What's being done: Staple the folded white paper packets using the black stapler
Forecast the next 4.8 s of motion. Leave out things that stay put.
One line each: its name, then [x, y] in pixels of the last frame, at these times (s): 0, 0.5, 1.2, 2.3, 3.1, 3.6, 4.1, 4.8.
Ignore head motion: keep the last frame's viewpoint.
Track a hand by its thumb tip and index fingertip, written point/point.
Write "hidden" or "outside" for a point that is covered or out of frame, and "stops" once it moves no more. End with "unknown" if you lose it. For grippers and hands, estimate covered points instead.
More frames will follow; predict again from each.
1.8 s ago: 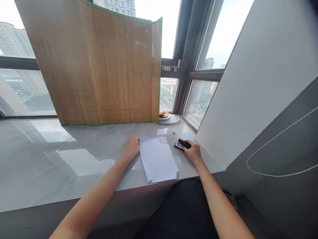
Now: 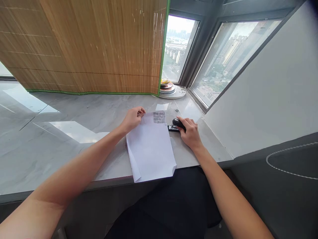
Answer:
black stapler: [177, 125] [178, 126] [177, 128] [175, 128] [174, 129] [181, 124] [182, 122] [150, 129]
folded white paper packet: [151, 147] [154, 154] stops
left hand: [144, 115]/[146, 116] [160, 130]/[163, 127] [173, 149]/[175, 134] unknown
right hand: [180, 127]/[176, 117] [179, 127]/[174, 116] [178, 130]/[171, 119] [177, 131]/[170, 120] [171, 130]/[168, 124] [183, 125]/[182, 116] [185, 124]/[186, 117] [156, 125]/[158, 125]

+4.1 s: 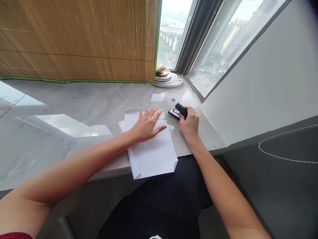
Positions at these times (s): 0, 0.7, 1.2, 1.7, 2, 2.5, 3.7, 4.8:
black stapler: [178, 112] [145, 120] [147, 121] [144, 119] [171, 114] [176, 114] [113, 121] [87, 126]
folded white paper packet: [150, 145] [150, 145] [150, 145] [147, 144] [174, 134] [178, 132] [111, 145] [76, 156]
left hand: [165, 124]/[163, 113] [121, 89]/[116, 101] [119, 92]/[114, 99] unknown
right hand: [182, 113]/[182, 106] [151, 115]/[153, 115] [183, 112]/[183, 119] [145, 126]/[146, 121] [169, 119]/[171, 116] [191, 111]/[194, 117] [113, 115]/[113, 107] [95, 132]/[97, 131]

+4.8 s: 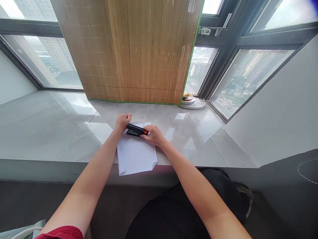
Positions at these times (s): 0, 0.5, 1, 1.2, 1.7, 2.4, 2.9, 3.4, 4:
black stapler: [138, 131] [141, 131] [140, 131] [138, 120] [147, 119] [145, 133] stops
right hand: [141, 135]/[143, 135] [146, 135]/[151, 134] [140, 133]/[140, 129] [143, 123]/[138, 121] [146, 121]/[144, 117] [146, 137]/[145, 134] [145, 137]/[145, 134] [146, 136]/[147, 134] [146, 136]/[148, 133]

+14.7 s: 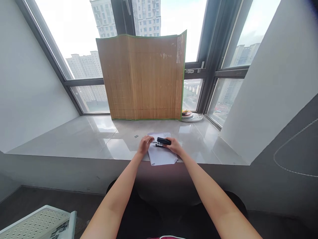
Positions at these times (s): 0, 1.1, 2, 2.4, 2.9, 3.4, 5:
left hand: [153, 139]/[154, 140] [156, 141]/[158, 141] [153, 146]/[156, 140] [154, 147]/[155, 141] [150, 148]/[153, 143] [143, 138]/[142, 136] unknown
right hand: [163, 146]/[163, 143] [164, 144]/[164, 141] [164, 143]/[164, 140] [164, 144]/[163, 140] [164, 145]/[164, 139] [165, 144]/[165, 140] [167, 141]/[164, 137]

